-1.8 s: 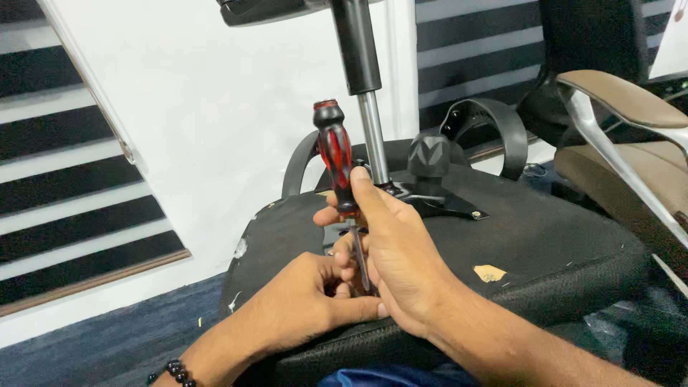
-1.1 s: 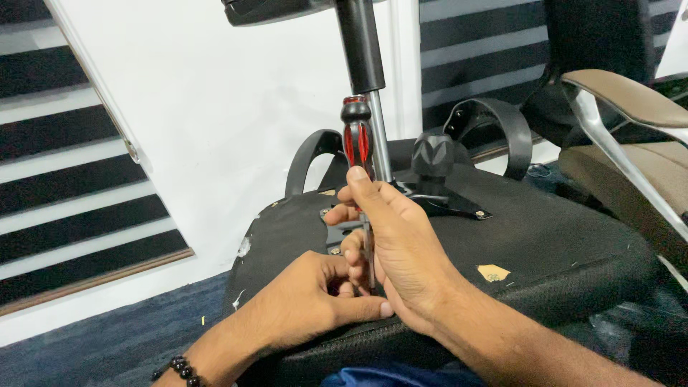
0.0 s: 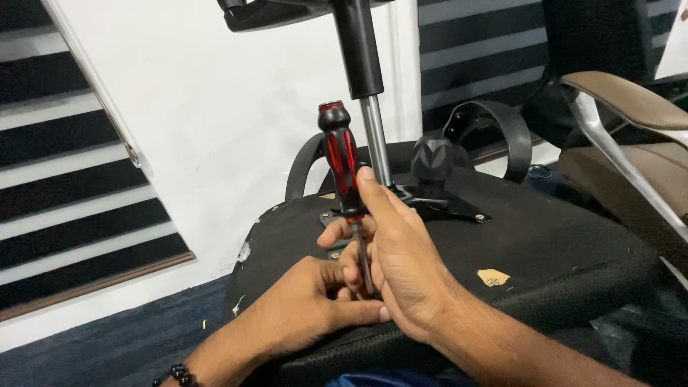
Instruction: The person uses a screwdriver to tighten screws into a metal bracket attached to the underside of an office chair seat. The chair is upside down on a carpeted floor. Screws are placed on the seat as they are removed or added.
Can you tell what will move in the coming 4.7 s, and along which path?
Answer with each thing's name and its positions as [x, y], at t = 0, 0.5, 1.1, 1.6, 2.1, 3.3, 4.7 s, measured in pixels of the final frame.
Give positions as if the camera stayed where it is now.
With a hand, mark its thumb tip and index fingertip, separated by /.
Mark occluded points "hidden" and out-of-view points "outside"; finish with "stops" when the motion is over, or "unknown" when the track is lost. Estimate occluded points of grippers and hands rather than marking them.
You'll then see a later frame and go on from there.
red and black screwdriver: [347, 190] [354, 187] [342, 192] [347, 190] [357, 189] [365, 180] [353, 184]
left hand: [382, 311]/[363, 316] [384, 312]/[364, 321] [374, 319]/[356, 329] [392, 309]/[363, 311] [382, 314]/[362, 319] [386, 313]/[372, 315] [387, 311]/[366, 319]
right hand: [368, 173]/[337, 208] [363, 172]/[327, 196] [363, 171]/[334, 205] [373, 166]/[328, 209] [375, 170]/[337, 206] [361, 173]/[345, 206] [369, 173]/[336, 205]

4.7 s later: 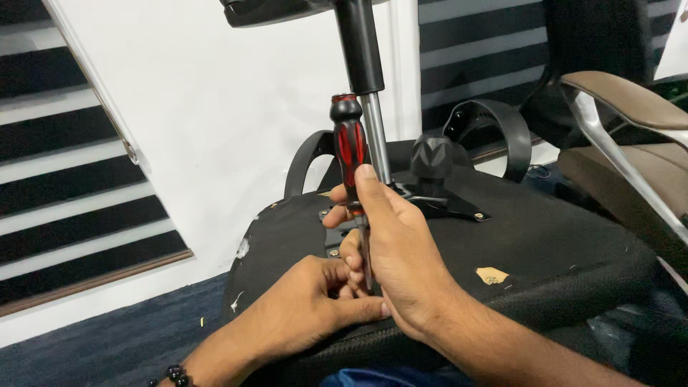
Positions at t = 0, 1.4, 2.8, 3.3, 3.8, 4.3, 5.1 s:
red and black screwdriver: [353, 181] [347, 180] [375, 175] [353, 175] [332, 177] [326, 182] [341, 180]
left hand: [386, 308]/[365, 316] [380, 307]/[367, 316] [375, 310]/[361, 322] [384, 312]/[354, 321] [374, 307]/[362, 320] [386, 306]/[383, 307] [387, 305]/[362, 316]
right hand: [369, 170]/[336, 202] [361, 167]/[328, 201] [365, 168]/[355, 192] [363, 164]/[340, 200] [351, 171]/[338, 196] [352, 176]/[336, 210] [358, 162]/[323, 192]

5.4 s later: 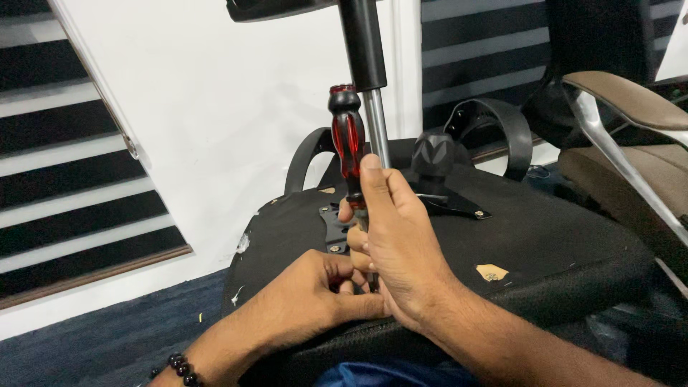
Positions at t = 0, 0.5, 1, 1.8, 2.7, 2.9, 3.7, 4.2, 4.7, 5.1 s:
red and black screwdriver: [353, 174] [352, 175] [376, 168] [354, 172] [357, 168] [357, 167] [335, 175] [355, 166] [356, 171] [351, 172]
left hand: [389, 302]/[388, 303] [373, 305]/[381, 311] [383, 305]/[375, 309] [385, 299]/[363, 309] [384, 306]/[361, 312] [387, 307]/[367, 311] [383, 304]/[369, 314] [387, 310]/[367, 315] [385, 308]/[381, 307] [385, 307]/[384, 305]
right hand: [374, 163]/[355, 201] [371, 161]/[342, 194] [367, 166]/[344, 196] [375, 162]/[347, 197] [352, 176]/[343, 204] [359, 165]/[330, 181] [355, 177]/[332, 204] [363, 170]/[347, 185] [376, 166]/[339, 189] [378, 159]/[336, 198]

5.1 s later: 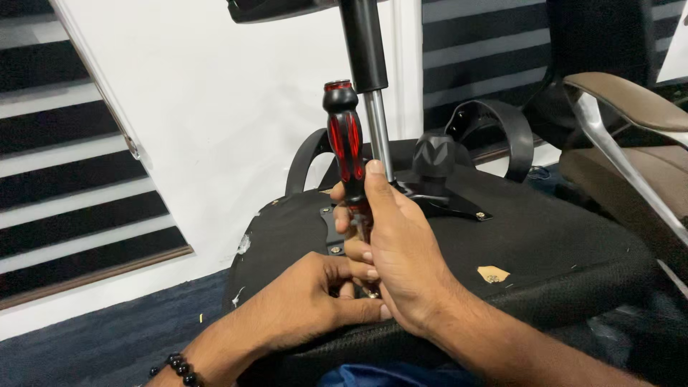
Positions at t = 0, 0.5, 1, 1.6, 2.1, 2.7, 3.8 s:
red and black screwdriver: [351, 174] [365, 174] [365, 174] [355, 175] [364, 173] [358, 168] [368, 171]
left hand: [385, 310]/[385, 307] [374, 309]/[375, 315] [386, 307]/[371, 312] [384, 306]/[370, 311] [370, 310]/[377, 311] [382, 305]/[365, 311] [385, 308]/[355, 316]
right hand: [379, 162]/[337, 201] [391, 156]/[342, 196] [391, 159]/[343, 198] [380, 164]/[337, 201] [380, 162]/[347, 192] [356, 176]/[348, 197] [357, 174]/[361, 189]

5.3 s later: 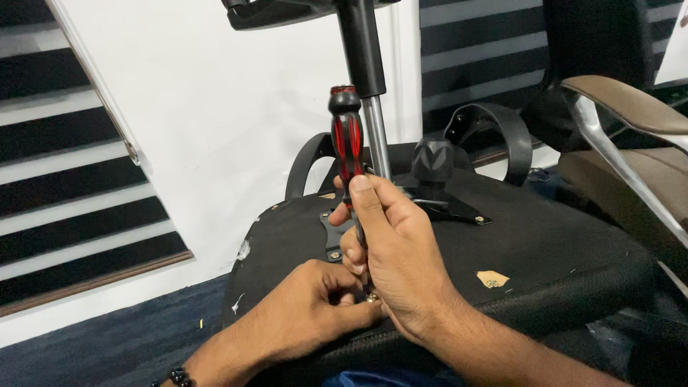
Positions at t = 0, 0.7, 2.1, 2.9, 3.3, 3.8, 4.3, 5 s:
red and black screwdriver: [350, 173] [373, 162] [349, 165] [352, 166] [340, 169] [343, 176] [341, 177] [345, 172]
left hand: [385, 308]/[352, 326] [388, 311]/[362, 317] [385, 310]/[356, 326] [381, 308]/[375, 317] [381, 310]/[385, 312] [380, 308]/[379, 315] [383, 307]/[371, 316] [379, 310]/[378, 316]
right hand: [359, 182]/[334, 192] [379, 170]/[354, 177] [357, 173]/[323, 176] [362, 172]/[348, 194] [356, 171]/[330, 202] [370, 169]/[331, 207] [366, 172]/[328, 207] [365, 171]/[331, 201]

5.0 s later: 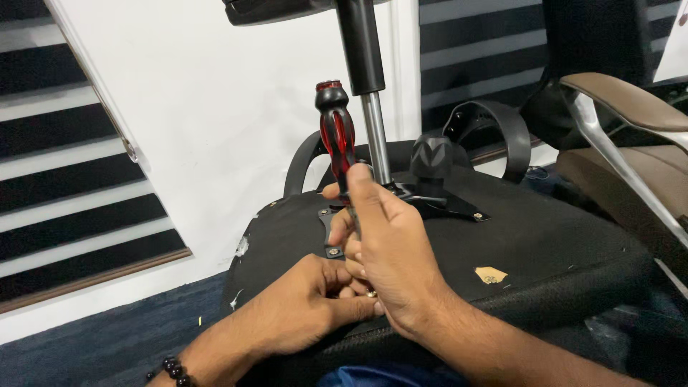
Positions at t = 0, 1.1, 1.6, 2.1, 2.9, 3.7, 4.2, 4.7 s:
red and black screwdriver: [343, 170] [387, 156] [383, 166] [371, 179] [363, 179] [410, 154] [443, 149] [479, 176]
brass screw: [371, 295] [370, 294] [368, 273] hidden hidden hidden hidden [355, 276]
left hand: [377, 308]/[376, 314] [375, 309]/[379, 315] [380, 289]/[361, 295] [387, 285]/[362, 290] [383, 276]/[362, 277] [397, 296]/[394, 289] [393, 304]/[397, 292] [484, 320]/[477, 287]
right hand: [362, 169]/[328, 199] [388, 161]/[372, 179] [381, 173]/[377, 190] [366, 183]/[365, 197] [368, 182]/[352, 209] [406, 164]/[398, 171] [440, 103]/[422, 134] [494, 94]/[453, 150]

